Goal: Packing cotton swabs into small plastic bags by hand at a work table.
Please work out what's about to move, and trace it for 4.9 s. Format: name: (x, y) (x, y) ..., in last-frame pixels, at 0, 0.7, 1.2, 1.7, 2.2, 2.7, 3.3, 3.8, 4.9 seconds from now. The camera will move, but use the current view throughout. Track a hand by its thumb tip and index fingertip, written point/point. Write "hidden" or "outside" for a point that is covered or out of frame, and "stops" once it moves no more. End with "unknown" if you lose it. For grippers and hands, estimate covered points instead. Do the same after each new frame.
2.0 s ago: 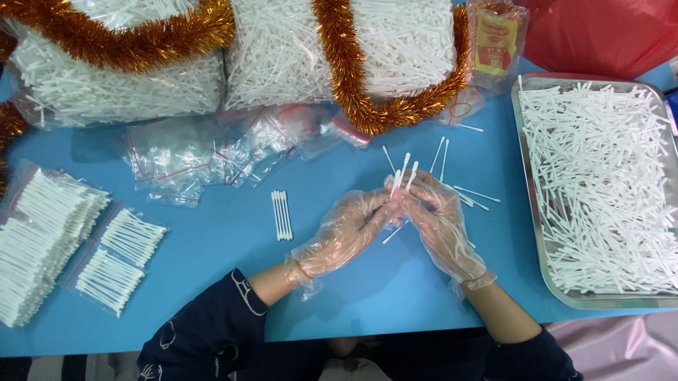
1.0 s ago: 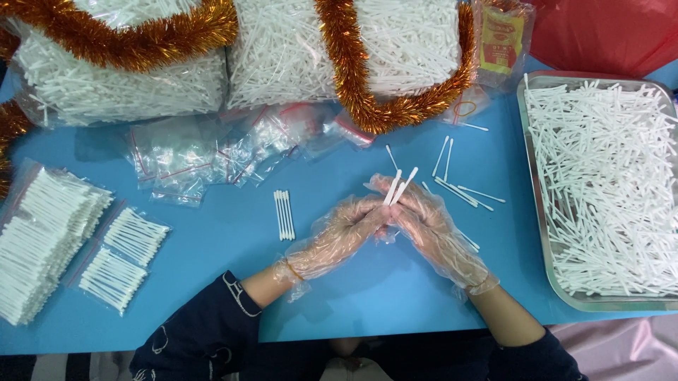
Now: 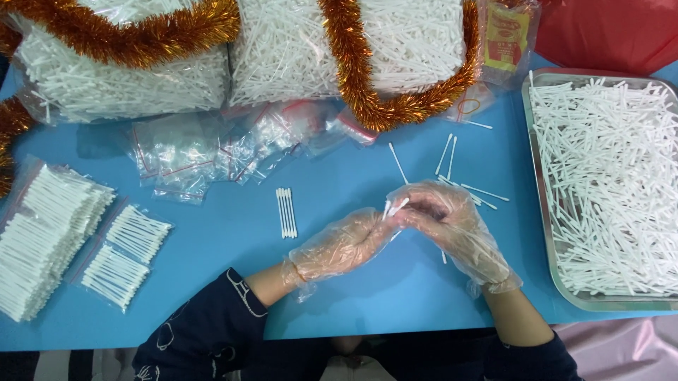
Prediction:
small bunch of white cotton swabs: (393, 211) (382, 205) (358, 183) (363, 184) (357, 181) (384, 212) (376, 217) (369, 222) (384, 228)
left hand: (377, 199)/(388, 215) (358, 189)/(374, 192) (348, 183)/(363, 179) (352, 179)/(370, 183) (378, 174)/(396, 186) (387, 200)/(391, 205) (390, 212)/(395, 219) (382, 227)/(385, 215) (390, 244)/(397, 256)
right hand: (394, 214)/(390, 205) (384, 207)/(379, 208) (402, 205)/(405, 196) (410, 195)/(410, 193) (376, 210)/(371, 205) (390, 227)/(398, 193) (365, 230)/(349, 215) (368, 229)/(366, 225) (376, 228)/(374, 200)

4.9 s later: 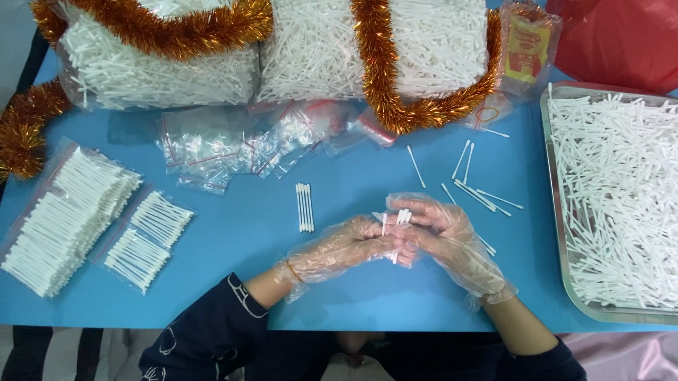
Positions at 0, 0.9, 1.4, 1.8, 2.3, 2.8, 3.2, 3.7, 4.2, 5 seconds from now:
small bunch of white cotton swabs: (398, 231) (343, 244) (330, 206) (321, 209) (319, 209) (314, 211) stops
small bunch of white cotton swabs: hidden hidden hidden hidden hidden hidden hidden (465, 196) (452, 189) (448, 188)
left hand: (410, 243)/(415, 255) (345, 257)/(339, 270) (286, 223)/(277, 195) (293, 229)/(285, 188) (286, 225)/(286, 195) (281, 216)/(284, 190) (391, 248)/(391, 229) (413, 228)/(412, 233) (415, 209)/(417, 213) (443, 194)/(446, 200)
right hand: (394, 229)/(392, 201) (324, 236)/(314, 232) (307, 187)/(305, 178) (303, 187)/(292, 166) (313, 221)/(309, 200) (314, 214)/(312, 198) (436, 179)/(442, 156) (459, 203)/(472, 195) (451, 192)/(455, 197) (444, 195)/(449, 191)

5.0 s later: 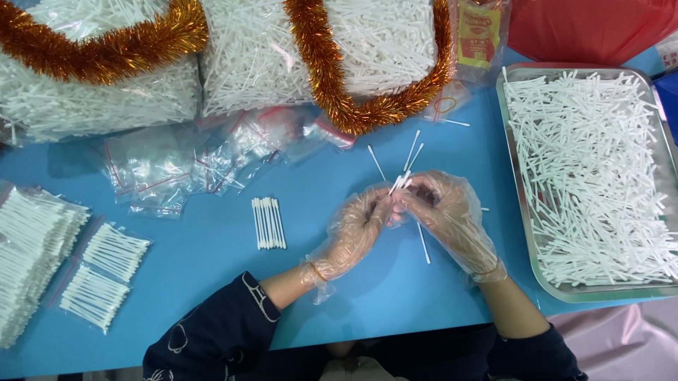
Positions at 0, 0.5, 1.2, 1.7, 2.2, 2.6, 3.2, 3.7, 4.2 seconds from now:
small bunch of white cotton swabs: (399, 187) (377, 183) (380, 189) (377, 185) (375, 197) (379, 205) (377, 201) (379, 204) (381, 205)
single white cotton swab: (415, 159) hidden hidden (431, 174) (428, 183) stops
left hand: (394, 194)/(400, 199) (374, 189)/(385, 201) (379, 195)/(385, 200) (384, 192)/(388, 192) (373, 196)/(380, 199) (382, 200)/(386, 218) (375, 201)/(382, 215) (381, 208)/(390, 206) (383, 210)/(387, 201)
right hand: (395, 195)/(401, 189) (414, 182)/(405, 166) (400, 209)/(401, 202) (421, 204)/(422, 195) (389, 219)/(374, 209) (387, 234)/(380, 223) (385, 225)/(373, 219) (382, 229)/(374, 215) (405, 203)/(409, 167)

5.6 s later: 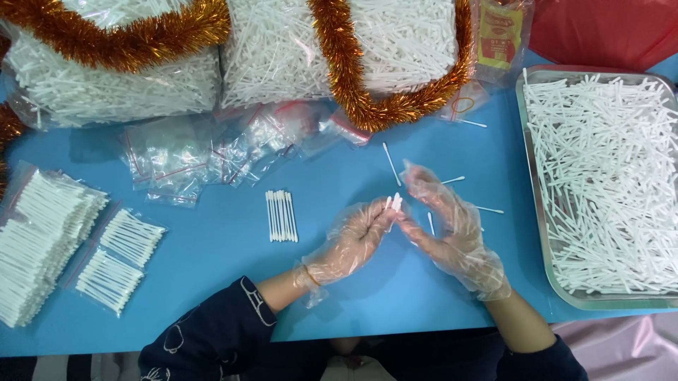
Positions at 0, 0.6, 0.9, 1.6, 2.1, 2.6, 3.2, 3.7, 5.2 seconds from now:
row of white cotton swabs: (275, 216) (275, 216) (275, 216) (275, 216) (271, 219) (266, 222) (251, 218) (254, 219) (257, 203)
small bunch of white cotton swabs: (393, 208) hidden hidden (375, 248) (324, 223) (287, 206) (281, 217) (271, 218) hidden
left hand: (397, 213)/(404, 219) (402, 227)/(404, 225) (392, 232)/(390, 233) (372, 263)/(373, 263) (293, 233)/(306, 227) (258, 214)/(263, 188) (235, 217)/(235, 204) (247, 222)/(241, 215) (311, 225)/(310, 208)
right hand: (395, 225)/(403, 189) (395, 235)/(391, 223) (392, 239)/(386, 228) (367, 255)/(354, 236) (311, 243)/(293, 235) (302, 234)/(281, 223) (290, 240)/(275, 216) (284, 235)/(274, 220) (343, 224)/(333, 204)

